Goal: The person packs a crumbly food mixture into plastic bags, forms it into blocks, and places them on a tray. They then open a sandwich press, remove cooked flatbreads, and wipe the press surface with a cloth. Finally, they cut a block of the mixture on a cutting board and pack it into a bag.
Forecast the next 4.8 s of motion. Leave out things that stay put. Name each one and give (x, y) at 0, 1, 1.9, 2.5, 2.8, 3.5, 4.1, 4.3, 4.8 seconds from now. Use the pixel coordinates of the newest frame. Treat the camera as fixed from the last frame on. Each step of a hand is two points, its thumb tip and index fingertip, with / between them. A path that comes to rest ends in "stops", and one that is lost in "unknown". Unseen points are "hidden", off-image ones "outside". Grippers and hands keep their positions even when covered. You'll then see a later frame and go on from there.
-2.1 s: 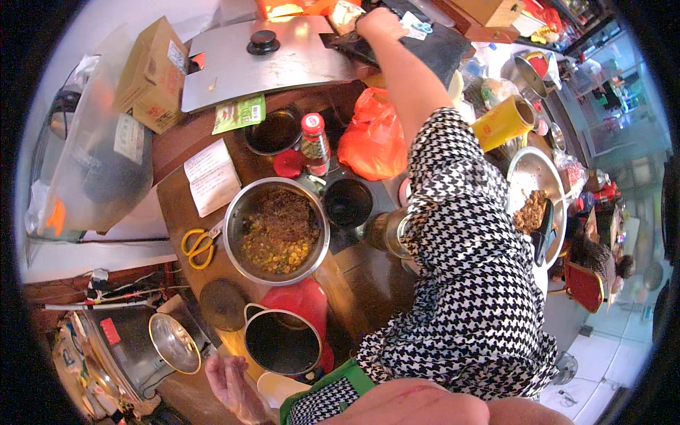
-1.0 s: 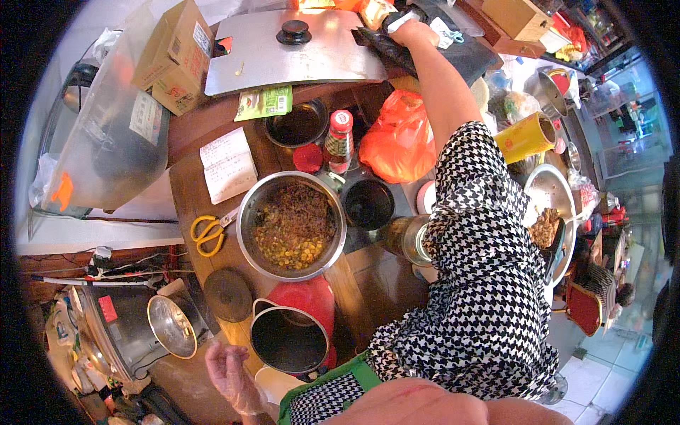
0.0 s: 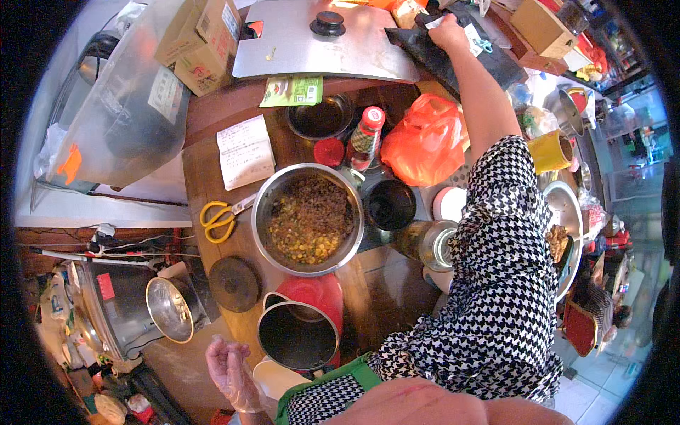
clear plastic bag: hidden hidden (563, 418) (531, 356) (571, 319) (561, 245) (570, 251) (569, 254) (601, 235)
clear plastic bag: hidden hidden hidden hidden (615, 317) (580, 173) (574, 205) stops
black plastic bag with white label: (487, 58) (477, 53) (621, 207) stops
left hand: (232, 351)/(220, 339) (232, 332)/(220, 320) outside (472, 385)/(472, 372) (566, 329)/(567, 324) (558, 229)/(558, 232) (570, 217)/(560, 227) (572, 220)/(560, 230) (599, 267)/(602, 252)
right hand: (433, 27)/(442, 23) (415, 29)/(427, 27) (551, 412)/(559, 402) (515, 402)/(518, 405) (602, 330)/(607, 325) (592, 185)/(595, 171) (599, 238)/(591, 230) (593, 242)/(589, 239) (595, 258)/(598, 264)

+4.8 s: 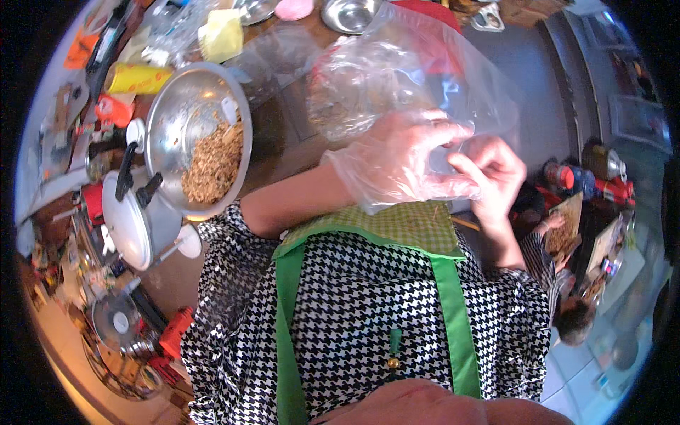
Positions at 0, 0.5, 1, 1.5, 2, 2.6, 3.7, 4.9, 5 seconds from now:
speckled beige food block: hidden hidden hidden (370, 81) (360, 79) (366, 73) (275, 76) (409, 129) (411, 122)
clear plastic bag: (446, 90) (473, 80) (481, 88) (493, 86) (482, 87) (466, 88) (451, 83) (454, 85) (456, 91)
clear carrier bag with red print: (356, 87) (356, 87) (356, 87) (355, 93) (356, 99) (341, 104) (374, 71) stops
left hand: (461, 182)/(465, 138) (463, 108)/(460, 104) (437, 76)/(432, 69) (364, 54)/(352, 52) (375, 95)/(361, 77) (378, 87)/(382, 60) (253, 91)/(254, 49) (408, 152)/(412, 125) (407, 147)/(412, 125)
right hand: (451, 155)/(475, 173) (505, 137)/(512, 150) (504, 141)/(515, 92) (490, 135)/(514, 101) (472, 144)/(508, 107) (464, 136)/(498, 99) (433, 131)/(432, 103) (445, 141)/(458, 141) (446, 143)/(458, 137)

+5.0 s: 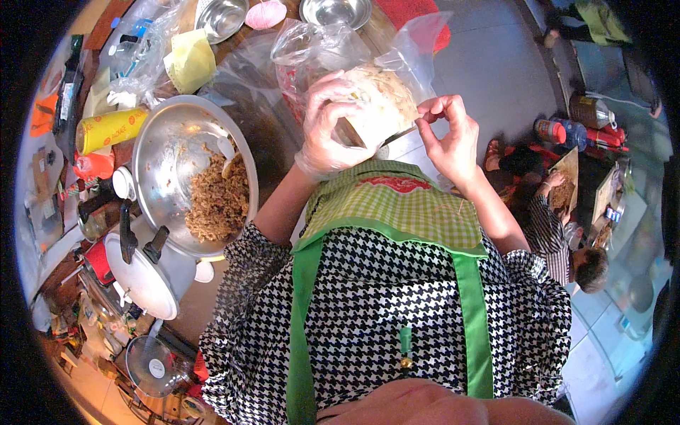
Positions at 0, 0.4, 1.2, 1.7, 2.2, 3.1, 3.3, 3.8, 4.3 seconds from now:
speckled beige food block: (377, 104) (376, 110) (386, 110) (391, 120) (358, 86) (367, 120) (370, 129) (363, 114) (377, 119)
clear plastic bag: (418, 55) (426, 78) (445, 135) (450, 139) (431, 102) (427, 131) (426, 136) (436, 68) (428, 51)
left hand: (372, 134)/(361, 112) (370, 146)/(368, 126) (360, 89)/(382, 91) (369, 108)/(387, 100) (339, 87)/(356, 74) (336, 113)/(369, 92) (337, 129)/(367, 103) (344, 119)/(353, 84) (366, 127)/(353, 88)
right hand: (423, 120)/(432, 110) (413, 132)/(411, 106) (440, 79)/(397, 75) (451, 70)/(404, 86) (467, 106)/(464, 100) (414, 90)/(407, 96) (407, 101)/(405, 104) (421, 85)/(424, 85) (409, 78)/(424, 71)

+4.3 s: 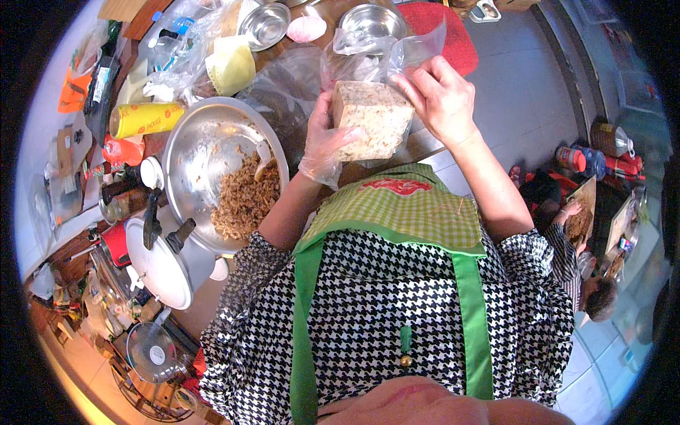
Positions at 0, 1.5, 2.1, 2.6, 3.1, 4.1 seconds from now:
speckled beige food block: (372, 120) (430, 159) (409, 158) (409, 149) (413, 152) (426, 155)
clear plastic bag: (414, 53) (452, 108) (428, 92) (427, 93) (427, 108) (429, 100)
left hand: (359, 128)/(348, 91) (403, 134)/(433, 129) (400, 139)/(419, 127) (397, 133)/(408, 123) (399, 140)/(399, 126) (413, 147)/(407, 122)
right hand: (398, 80)/(412, 73) (468, 122)/(480, 125) (438, 135)/(435, 124) (445, 124)/(445, 122) (459, 137)/(459, 134) (458, 138)/(459, 141)

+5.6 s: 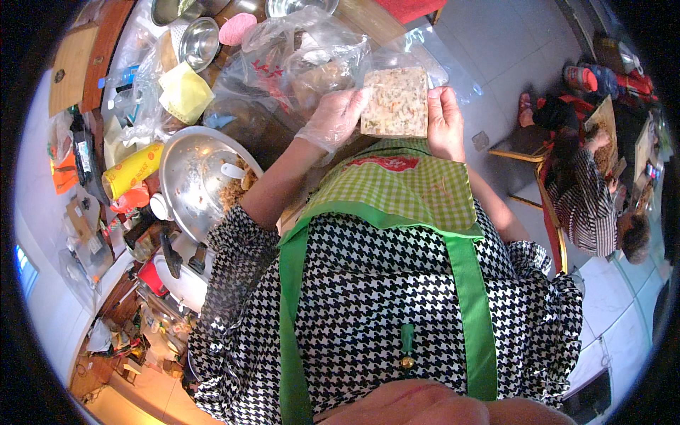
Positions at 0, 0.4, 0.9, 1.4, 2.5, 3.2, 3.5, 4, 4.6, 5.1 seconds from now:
speckled beige food block: (395, 102) (406, 96) (426, 67) (414, 57) (386, 29) (333, 58) (333, 65) (300, 35) (336, 57) (296, 95)
clear plastic bag: (414, 64) (412, 63) (426, 69) (417, 79) (399, 33) (363, 49) (340, 43) outside (473, 61) (396, 118)
left hand: (363, 94)/(364, 96) (372, 81)/(371, 74) (376, 47)/(384, 56) (375, 45)/(384, 58) (302, 13)/(305, 20) (287, 17)/(287, 30) (255, 21)/(255, 25) (285, 78)/(344, 40) (318, 109)/(337, 18) (220, 69)/(315, 27)
right hand: (431, 94)/(427, 101) (441, 90)/(429, 97) (464, 68)/(464, 77) (451, 59)/(445, 77) (476, 7)/(498, 49) (474, 28)/(477, 77) (417, 3)/(437, 41) unknown

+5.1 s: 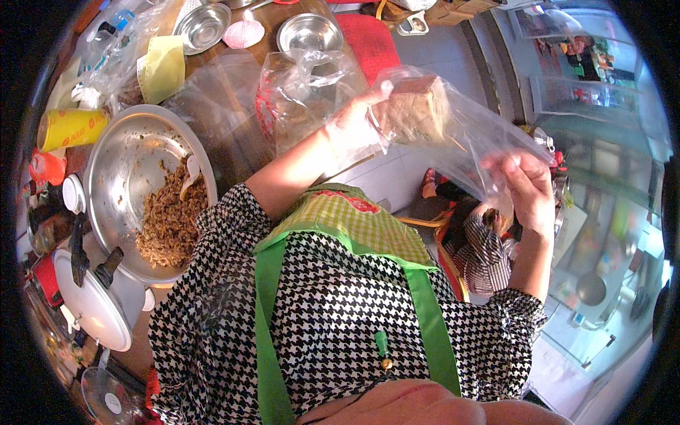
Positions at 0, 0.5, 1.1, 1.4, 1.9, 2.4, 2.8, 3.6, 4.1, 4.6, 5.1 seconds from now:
speckled beige food block: (414, 110) (394, 153) (415, 155) (421, 147) (446, 140) (454, 130) (447, 137) (470, 128) (471, 116) (428, 107) (433, 117)
clear plastic bag: (462, 138) (427, 165) (409, 152) (420, 148) (444, 136) (439, 116) (440, 123) (460, 113) (458, 99) (422, 96) (428, 106)
left hand: (384, 72)/(420, 82) (378, 114)/(395, 117) (402, 129)/(407, 119) (393, 140)/(394, 134) (432, 132)/(430, 126) (434, 88)/(428, 109) (412, 55)/(398, 76) (438, 104)/(437, 103) (426, 95)/(424, 99) (396, 94)/(401, 93) (416, 122)/(411, 124)
right hand: (502, 160)/(494, 168) (454, 186)/(447, 170) (403, 187)/(420, 145) (419, 170)/(422, 147) (449, 163)/(439, 133) (451, 151)/(462, 117) (457, 158)/(453, 134) (467, 149)/(480, 133) (461, 135)/(476, 123) (427, 126)/(435, 115) (434, 129)/(426, 122)

